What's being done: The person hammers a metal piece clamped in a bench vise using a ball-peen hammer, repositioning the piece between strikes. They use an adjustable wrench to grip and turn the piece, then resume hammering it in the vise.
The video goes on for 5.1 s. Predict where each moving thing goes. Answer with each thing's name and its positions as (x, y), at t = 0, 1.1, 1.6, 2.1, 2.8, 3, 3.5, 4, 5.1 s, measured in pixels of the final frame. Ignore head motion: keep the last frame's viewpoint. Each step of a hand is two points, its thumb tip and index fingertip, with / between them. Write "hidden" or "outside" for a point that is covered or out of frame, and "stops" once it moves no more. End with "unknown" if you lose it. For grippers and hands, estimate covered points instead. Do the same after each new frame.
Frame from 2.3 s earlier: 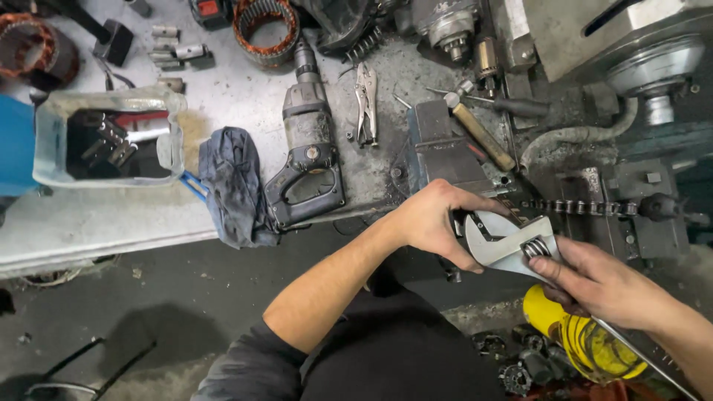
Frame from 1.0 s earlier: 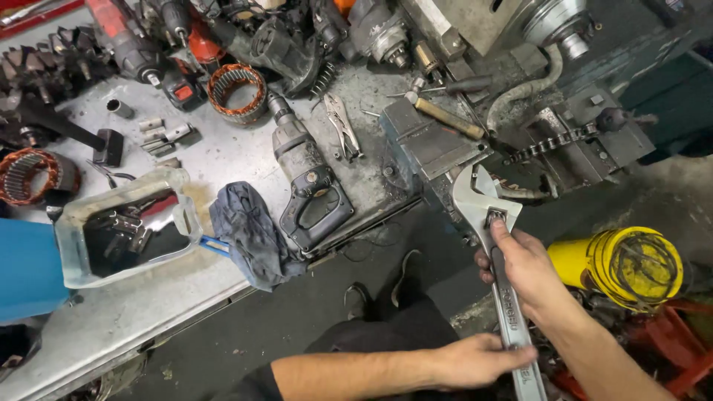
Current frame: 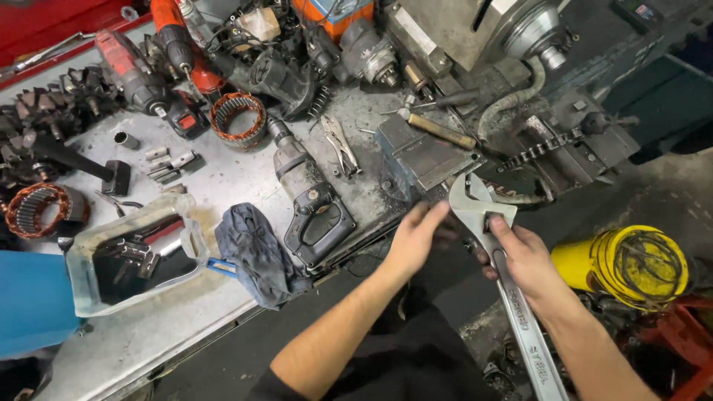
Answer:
large silver adjustable wrench: (515, 306) (509, 297) (516, 296) (514, 291) (522, 291) (521, 288) (524, 291) (513, 299) (431, 301)
left hand: (447, 208)/(454, 214) (463, 183)/(466, 190) (461, 175)/(467, 186) (460, 174)/(466, 188) (460, 175)/(468, 187) (459, 175)/(466, 187) (458, 174)/(465, 184) (457, 172)/(464, 182) (415, 360)/(421, 366)
right hand: (497, 218)/(481, 233) (495, 216)/(481, 220) (496, 213)/(481, 216) (493, 212)/(478, 218) (497, 208)/(481, 217) (505, 197)/(478, 219) (501, 214)/(477, 223) (505, 247)/(477, 249) (445, 249)/(437, 239)

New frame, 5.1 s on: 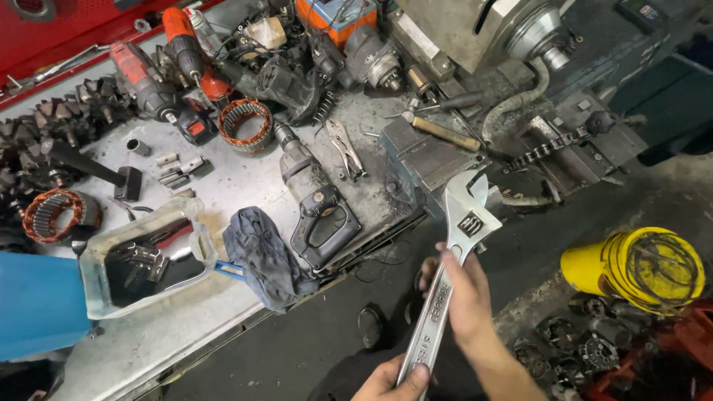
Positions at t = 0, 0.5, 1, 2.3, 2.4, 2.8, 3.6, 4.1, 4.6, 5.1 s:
large silver adjustable wrench: (437, 310) (423, 307) (408, 307) (369, 249) (379, 248) (384, 242) (377, 219) (368, 216) (368, 191) (376, 174)
small dark metal piece: (474, 185) hidden hidden hidden hidden (473, 197) (477, 195) (474, 205) (475, 191) (473, 192)
left hand: (423, 370)/(430, 377) (404, 371)/(407, 379) (364, 375)/(370, 360) (281, 275)/(288, 266) (279, 276)/(283, 268) (281, 260)/(273, 253) (279, 195)/(268, 188) (277, 181)/(270, 177) (287, 148)/(281, 140) (302, 112)/(299, 108)
right hand: (448, 257)/(440, 248) (478, 242)/(448, 158) (456, 253)/(438, 183) (438, 229)/(458, 161) (456, 240)/(458, 165) (467, 252)/(457, 177) (469, 233)/(470, 168) (495, 209)/(477, 195) (485, 204)/(472, 191) (486, 202)/(478, 192)

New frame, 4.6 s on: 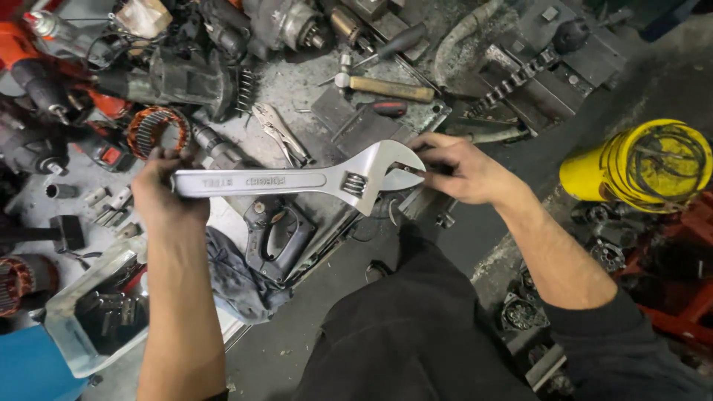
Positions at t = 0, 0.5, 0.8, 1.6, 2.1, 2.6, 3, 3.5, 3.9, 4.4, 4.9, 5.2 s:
large silver adjustable wrench: (295, 180) (300, 155) (309, 145) (346, 95) (370, 77) outside (77, 182) (205, 329) (265, 371) (281, 367) (290, 360) (293, 356)
small dark metal piece: (410, 170) (412, 167) (416, 169) (421, 191) (420, 194) (425, 172) (460, 151) (400, 178) (384, 187) (398, 181) stops
left hand: (172, 161)/(162, 152) (178, 104)/(174, 99) (190, 77)/(188, 72) outside outside outside outside (233, 322)/(239, 313) (288, 341)/(286, 347) (300, 343)/(298, 344) (306, 335)/(304, 338) (308, 332)/(305, 333)
right hand: (426, 183)/(409, 168) (429, 175)/(417, 166) (424, 173)/(417, 166) (434, 192)/(428, 175) (429, 194)/(417, 173) (423, 186)/(423, 172) (456, 160)/(444, 146) (402, 186)/(398, 175) (386, 192)/(377, 166) (391, 186)/(396, 171) (390, 192)/(404, 179) (389, 188)/(407, 181)

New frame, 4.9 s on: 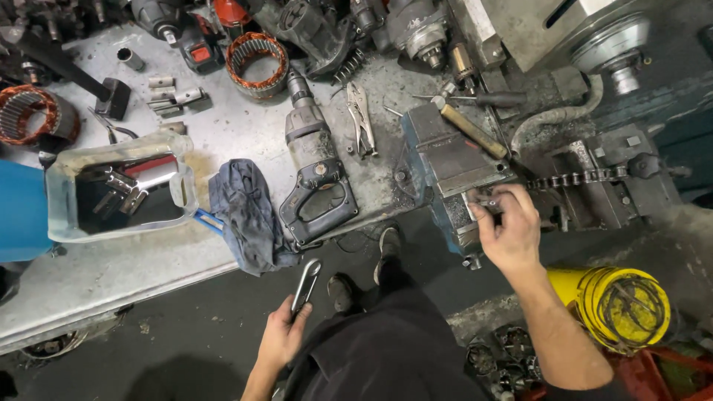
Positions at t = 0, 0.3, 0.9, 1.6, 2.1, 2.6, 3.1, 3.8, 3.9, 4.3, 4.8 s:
large silver adjustable wrench: (292, 320) (296, 318) (300, 312) (246, 209) (252, 180) (257, 177) stops
ball-peen hammer with wooden handle: (468, 127) (468, 127) (468, 127) (468, 127) (468, 127) (468, 127) (468, 127) (468, 127) (468, 127) (471, 127) (514, 128)
small dark metal piece: (488, 204) (486, 203) (482, 205) (485, 206) (482, 207) (502, 201) (489, 207) (495, 203) (496, 202) (500, 200) (498, 191)
left hand: (309, 306)/(303, 308) (311, 304)/(305, 305) (314, 303)/(307, 303) (246, 155)/(237, 155) (248, 130)/(235, 141) (263, 138)/(238, 151) (500, 203)/(492, 178) (505, 206)/(507, 192) (507, 209)/(505, 188) (490, 206)/(498, 194) (492, 205)/(491, 190)
right hand: (473, 205)/(489, 200) (473, 202)/(491, 203) (478, 216)/(472, 202) (481, 210)/(482, 193) (480, 209)/(482, 191) (496, 207)/(501, 179) (492, 211)/(489, 195) (503, 212)/(502, 192) (518, 188)/(514, 171) (492, 136)/(484, 117) (515, 145)/(527, 135)

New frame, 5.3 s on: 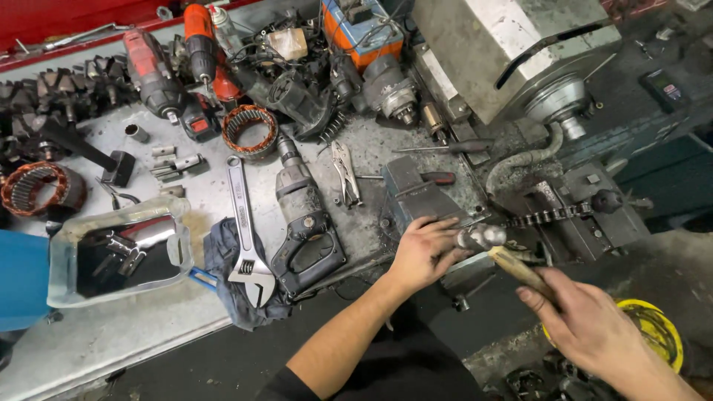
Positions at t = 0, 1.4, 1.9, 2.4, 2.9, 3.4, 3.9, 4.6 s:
ball-peen hammer with wooden handle: (521, 271) (567, 279) (533, 269) (550, 265) (522, 263) (564, 266) (524, 271) (528, 268)
right hand: (520, 294)/(535, 281) (539, 296)/(564, 291) (529, 300)/(559, 297) (534, 291)/(563, 286) (523, 296)/(550, 292) (545, 296)/(566, 285) (524, 304)/(553, 296) (528, 298)/(560, 298)

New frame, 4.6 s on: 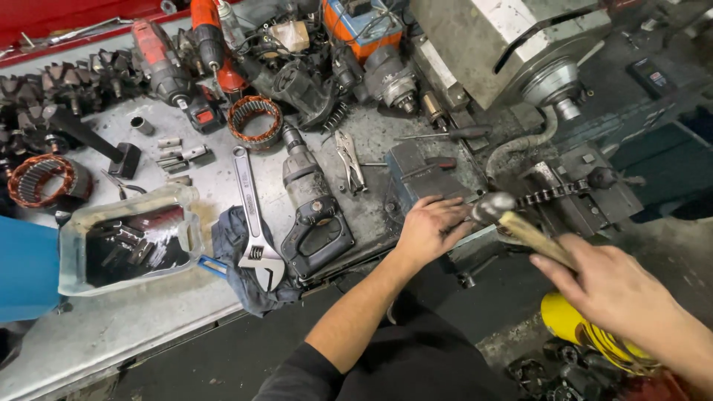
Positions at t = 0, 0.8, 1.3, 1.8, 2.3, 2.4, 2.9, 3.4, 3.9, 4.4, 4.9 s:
ball-peen hammer with wooden handle: (533, 237) (563, 227) (559, 264) (594, 240) (539, 258) (554, 251) (592, 229) (598, 221) (488, 171) (464, 172) (468, 174)
small dark metal piece: hidden (474, 213) (468, 220) (468, 220) (468, 220) (468, 220) (468, 220) (468, 220) (473, 231) (456, 251) (451, 248)
left hand: (468, 228)/(468, 215) (472, 225)/(471, 213) (415, 242)/(408, 222) (388, 297)/(387, 297) (379, 293)/(377, 292) (379, 294)/(377, 294) (380, 296)/(378, 296) (382, 300)/(379, 299) (482, 231)/(467, 209) (476, 234)/(470, 216) (271, 238)/(255, 239)
right hand: (534, 264)/(565, 263) (549, 260)/(554, 250) (559, 303)/(565, 308) (561, 279)/(587, 299) (546, 294)/(577, 310) (557, 296)/(591, 310) (571, 278)/(600, 294) (568, 262)/(595, 275) (489, 188)/(500, 188) (473, 187)/(486, 176) (499, 204)/(508, 184)

